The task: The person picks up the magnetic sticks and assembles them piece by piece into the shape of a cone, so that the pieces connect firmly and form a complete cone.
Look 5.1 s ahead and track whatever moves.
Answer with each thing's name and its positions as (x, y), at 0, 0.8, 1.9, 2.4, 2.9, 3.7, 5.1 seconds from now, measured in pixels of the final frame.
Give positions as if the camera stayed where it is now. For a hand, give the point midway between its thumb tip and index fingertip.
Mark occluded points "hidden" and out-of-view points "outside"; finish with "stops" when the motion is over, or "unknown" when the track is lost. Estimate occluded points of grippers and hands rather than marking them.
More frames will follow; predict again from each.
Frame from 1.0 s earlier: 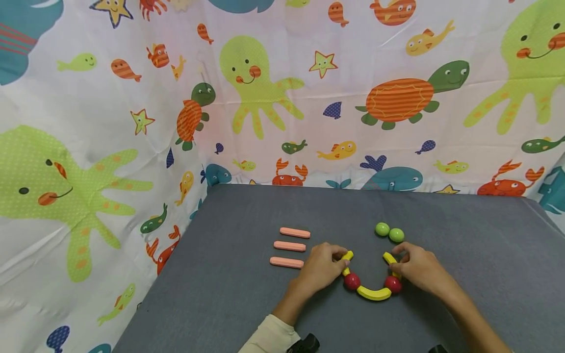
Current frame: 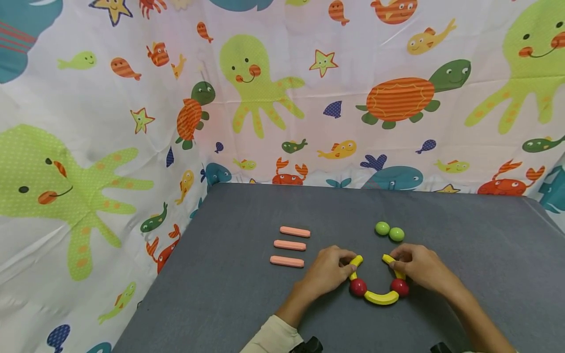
green magnetic ball: (382, 228) (382, 228) (382, 228) (383, 229) (381, 228) (370, 227) (366, 251)
left hand: (358, 262) (359, 262) (378, 224) (384, 224) (386, 226) (378, 226) (372, 249)

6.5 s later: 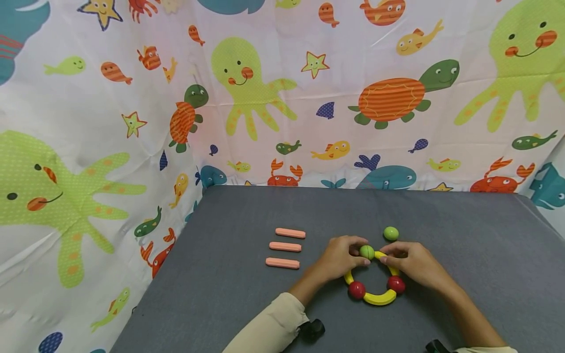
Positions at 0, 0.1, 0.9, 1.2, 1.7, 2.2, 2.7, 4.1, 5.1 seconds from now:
curved yellow magnetic stick: (348, 275) (348, 275) (348, 267) (348, 263) (352, 260) (352, 259) (350, 259) (369, 249) (373, 246)
curved yellow magnetic stick: (380, 299) (380, 299) (378, 299) (376, 296) (375, 295) (375, 294) (374, 294) (353, 277) (348, 267)
curved yellow magnetic stick: (389, 263) (389, 263) (389, 263) (389, 262) (389, 262) (389, 262) (384, 257) (394, 279) (386, 280)
red magnetic ball: (357, 290) (357, 290) (354, 288) (353, 283) (353, 281) (353, 281) (352, 281) (351, 257) (353, 248)
red magnetic ball: (396, 285) (396, 285) (395, 285) (394, 286) (394, 285) (394, 285) (393, 285) (374, 291) (364, 282)
green magnetic ball: (367, 252) (367, 252) (367, 253) (367, 253) (368, 252) (368, 251) (368, 251) (389, 259) (390, 259)
straight pink magnetic stick: (282, 263) (282, 263) (282, 263) (282, 263) (282, 263) (282, 263) (282, 263) (287, 265) (306, 248)
left hand: (370, 251) (368, 251) (354, 255) (355, 254) (359, 254) (359, 254) (341, 258) (286, 266) (308, 253)
right hand: (380, 256) (380, 256) (379, 256) (380, 255) (380, 255) (379, 255) (368, 252) (382, 257) (386, 257)

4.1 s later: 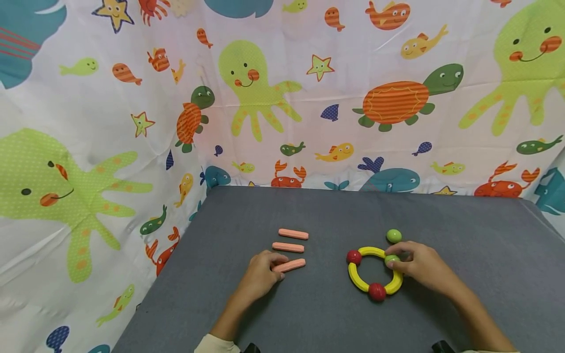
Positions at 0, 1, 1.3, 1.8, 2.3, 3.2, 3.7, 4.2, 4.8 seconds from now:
curved yellow magnetic stick: (356, 278) (351, 268) (350, 262) (348, 255) stops
curved yellow magnetic stick: (396, 281) (389, 282) (385, 281) (376, 280) (373, 280) (369, 280) stops
red magnetic ball: (354, 258) (356, 249) (357, 245) stops
red magnetic ball: (377, 292) (367, 284) (362, 279) (354, 274) (352, 272) (348, 270) stops
straight pink magnetic stick: (290, 266) (309, 248) (316, 246) (328, 242) (342, 232) (360, 227) stops
left hand: (289, 267) (311, 253) (319, 250) (332, 248) (346, 238) (363, 233) (365, 232) (357, 236) (325, 236)

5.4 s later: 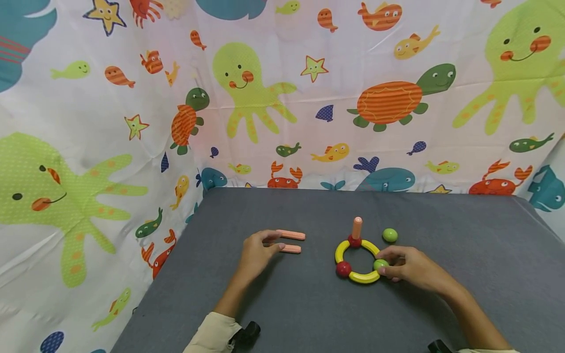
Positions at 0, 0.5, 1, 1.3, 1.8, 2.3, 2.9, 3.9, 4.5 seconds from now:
curved yellow magnetic stick: (372, 247) (372, 247) (372, 247) (371, 246) (370, 249) (369, 253) (368, 253) (371, 263) (371, 276)
curved yellow magnetic stick: (340, 250) (340, 250) (340, 248) (339, 245) (338, 242) (340, 241) (343, 241) (345, 241) (353, 245)
curved yellow magnetic stick: (365, 278) (365, 278) (362, 276) (359, 275) (350, 274) (343, 273) (340, 273) stops
red magnetic ball: (355, 241) (355, 241) (355, 240) (355, 239) (357, 239) (357, 241) (358, 243) (360, 243) (370, 254)
red magnetic ball: (343, 269) (343, 269) (342, 267) (339, 263) (333, 259) (331, 256) (331, 256) (330, 253) (333, 250)
green magnetic ball: (380, 266) (381, 266) (380, 266) (377, 265) (371, 269) (364, 273) (362, 274) (362, 275) (355, 283)
straight pink magnetic stick: (357, 228) (357, 228) (357, 227) (357, 225) (358, 226) (359, 228) (359, 229) (362, 230) (371, 240)
straight pink magnetic stick: (288, 248) (286, 249) (287, 251) (290, 246) (307, 240) (328, 237) (332, 240) (333, 240) (338, 239)
left hand: (286, 238) (283, 244) (285, 251) (288, 247) (309, 245) (332, 242) (336, 245) stops
right hand: (377, 264) (377, 264) (376, 263) (375, 262) (369, 267) (365, 271) (363, 273) (363, 243) (369, 251)

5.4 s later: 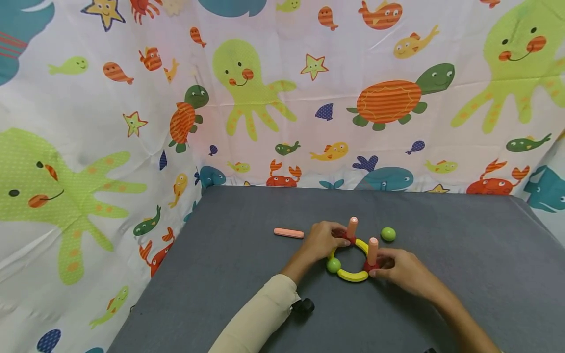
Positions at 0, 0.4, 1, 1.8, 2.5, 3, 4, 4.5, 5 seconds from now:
curved yellow magnetic stick: (333, 253) (336, 247) (340, 240) stops
straight pink magnetic stick: (289, 232) (289, 232) (289, 232) (290, 233) (291, 235) (294, 238) (307, 231) (329, 234) (336, 239)
left hand: (351, 236) (355, 236) (342, 233) (293, 231) (290, 233) (292, 237) (309, 237) (331, 239) (339, 245)

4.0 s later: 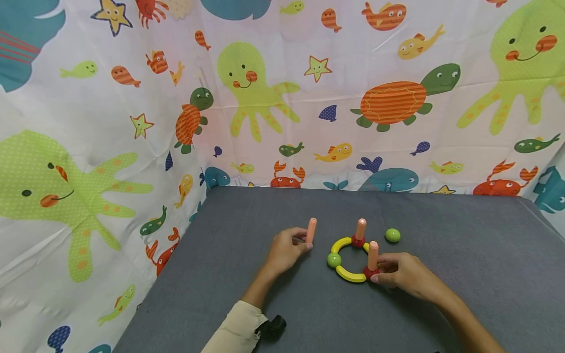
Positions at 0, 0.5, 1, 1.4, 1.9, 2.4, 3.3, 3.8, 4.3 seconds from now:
green magnetic ball: (392, 235) (392, 235) (392, 235) (392, 235) (392, 235) (392, 235) (392, 238) (390, 237) (383, 225)
straight pink magnetic stick: (311, 231) (332, 235) (339, 240) stops
left hand: (313, 238) (334, 240) (342, 246) stops
right hand: (370, 273) (370, 273) (370, 272) (370, 271) (371, 269) (385, 245) (388, 237) (388, 236) (382, 224)

